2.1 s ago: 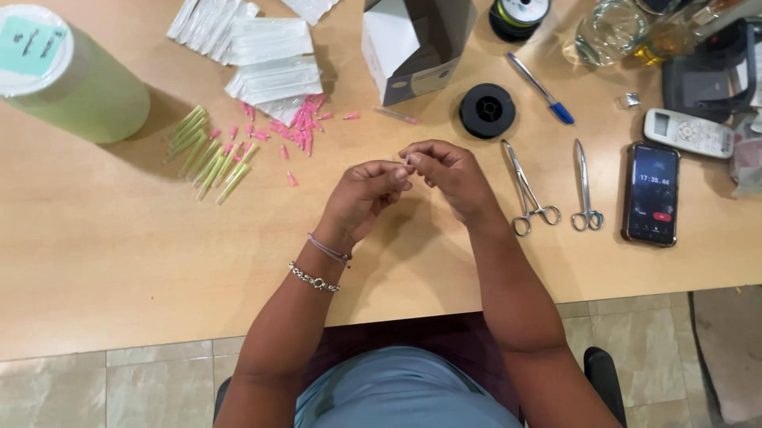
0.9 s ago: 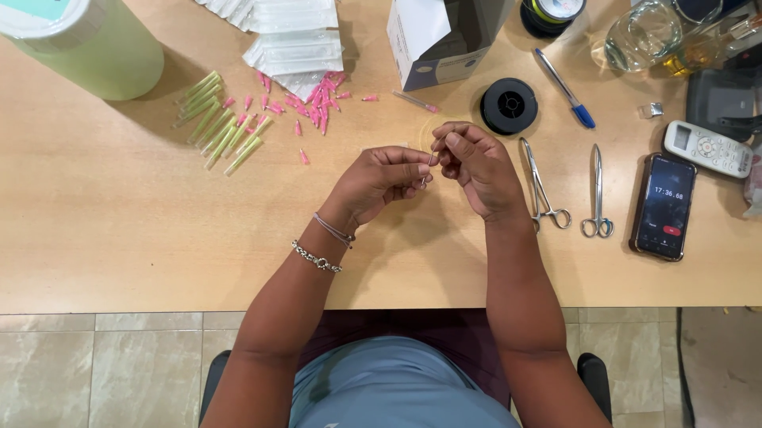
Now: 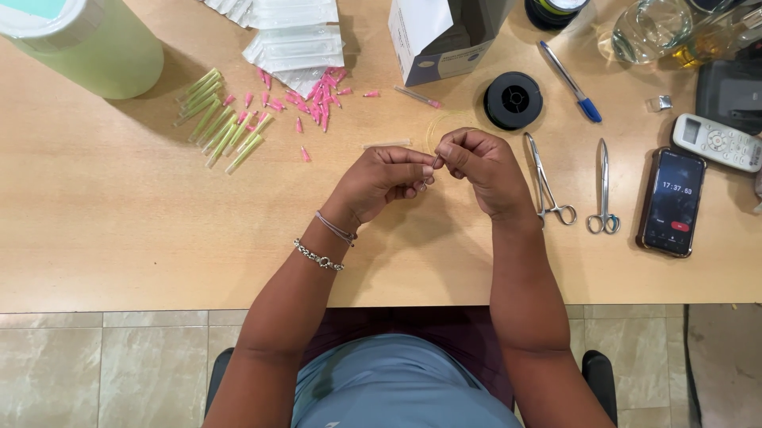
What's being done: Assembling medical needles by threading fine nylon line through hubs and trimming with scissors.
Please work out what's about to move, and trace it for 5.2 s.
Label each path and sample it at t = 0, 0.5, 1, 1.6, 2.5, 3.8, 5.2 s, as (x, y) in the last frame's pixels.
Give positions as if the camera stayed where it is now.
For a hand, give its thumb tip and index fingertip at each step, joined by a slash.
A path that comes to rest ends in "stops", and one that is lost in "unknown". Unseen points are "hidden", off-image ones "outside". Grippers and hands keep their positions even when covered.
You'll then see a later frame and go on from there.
steel scissors: (604, 190) (604, 190) (604, 190) (606, 190) (633, 198) (442, 227) (587, 187)
fine metal needle: (429, 174) (429, 174) (430, 176) (442, 175) (439, 160) (432, 162) (441, 172)
right hand: (440, 146)/(441, 151) (441, 145)/(444, 149) (441, 148)/(441, 152) (594, 233)/(602, 225) (602, 224)/(618, 226) (407, 256)/(421, 259) (589, 218)/(595, 209)

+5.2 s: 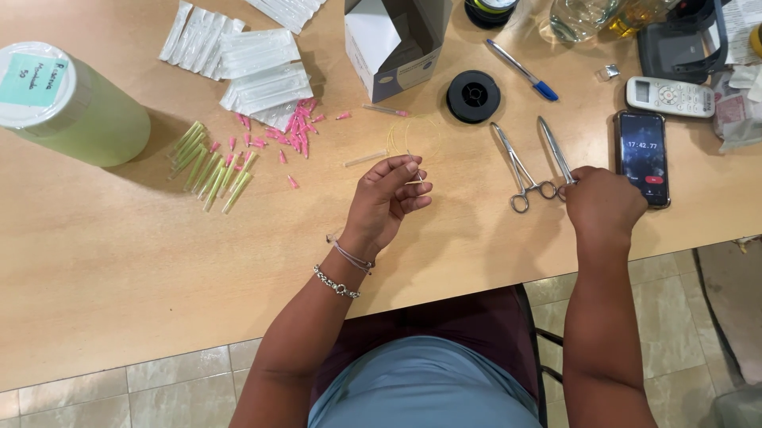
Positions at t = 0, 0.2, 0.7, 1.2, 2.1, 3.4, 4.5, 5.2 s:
curved steel forceps: (519, 170) (519, 170) (519, 170) (519, 170) (519, 170) (504, 184) (429, 190) (433, 187)
right hand: (568, 189)/(571, 180) (570, 182)/(583, 171) (564, 168)/(562, 168) (399, 138)/(397, 141) (413, 137)/(413, 145) (503, 221)/(527, 199) (462, 229)/(417, 232) (467, 223)/(424, 233)

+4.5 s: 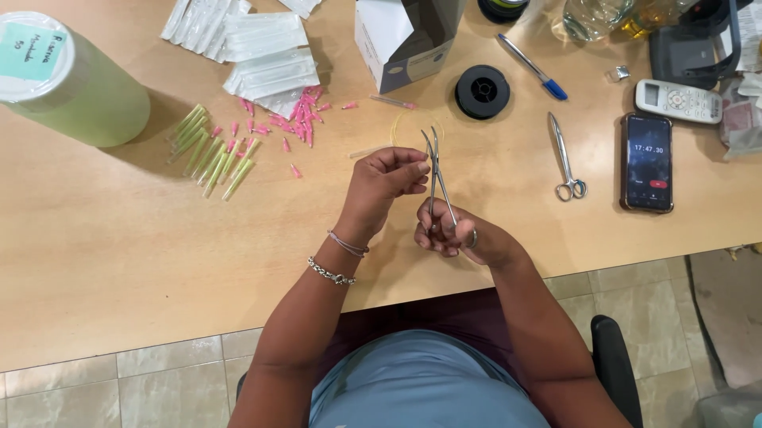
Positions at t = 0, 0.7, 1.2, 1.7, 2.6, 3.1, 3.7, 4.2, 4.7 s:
thin yellow nylon line: (401, 122) (401, 124) (403, 122) (403, 129) (451, 142) (452, 144) (454, 144) (457, 144) (458, 150)
right hand: (474, 225)/(425, 226) (480, 219)/(433, 228) (443, 217)/(446, 237) (470, 229)/(425, 237) (473, 209)/(416, 227) (462, 207)/(424, 230) (459, 201)/(431, 232) (461, 204)/(432, 234) (466, 212)/(431, 235)

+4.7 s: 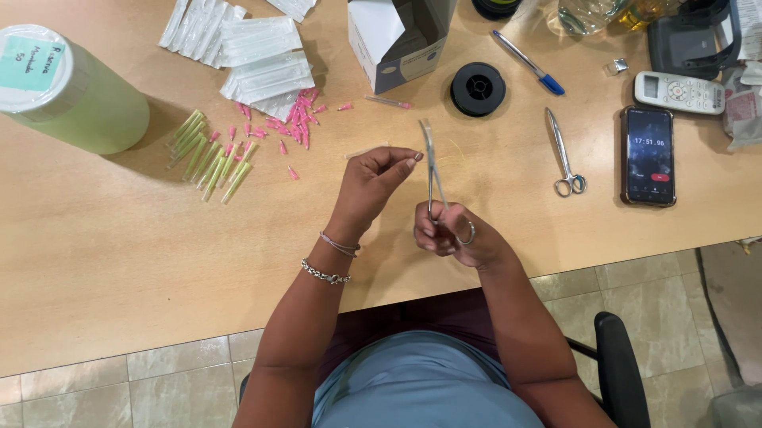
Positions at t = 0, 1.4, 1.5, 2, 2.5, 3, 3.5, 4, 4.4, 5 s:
curved steel forceps: (435, 178) (443, 198) (443, 197) (446, 201) stops
thin yellow nylon line: (452, 145) (435, 149) (435, 149) (437, 152) (437, 151) (438, 152) hidden hidden hidden hidden
fine metal needle: (419, 156) (416, 165) (416, 164) (418, 169) stops
left hand: (414, 158)/(418, 148) (414, 173)/(415, 160) (412, 172)/(414, 159) (416, 176)/(417, 164) (417, 177)/(419, 166) stops
right hand: (462, 208)/(429, 232) (441, 241)/(454, 243) (441, 240)/(456, 243) (443, 245)/(457, 242) (441, 245)/(464, 243) (440, 251)/(463, 245) (441, 256)/(464, 246) (440, 252)/(467, 245) stops

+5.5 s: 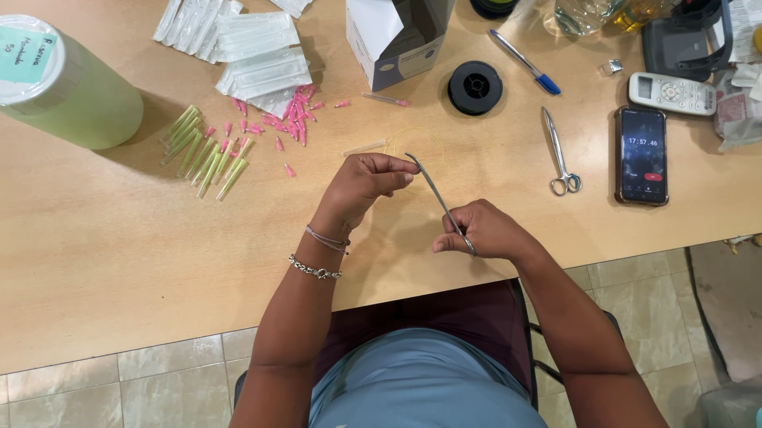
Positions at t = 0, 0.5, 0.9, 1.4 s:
curved steel forceps: (442, 201) (471, 221) (517, 169) (516, 180)
thin yellow nylon line: (435, 152) (408, 124) (386, 100) hidden
fine metal needle: (416, 171) (383, 133) (370, 126) (381, 134)
left hand: (411, 180)/(416, 167) (375, 141)/(381, 126) (370, 133)/(375, 125) (379, 139)/(381, 131)
right hand: (435, 247)/(458, 244) (483, 278)/(482, 239) (508, 204)/(534, 196) (413, 134)/(406, 126)

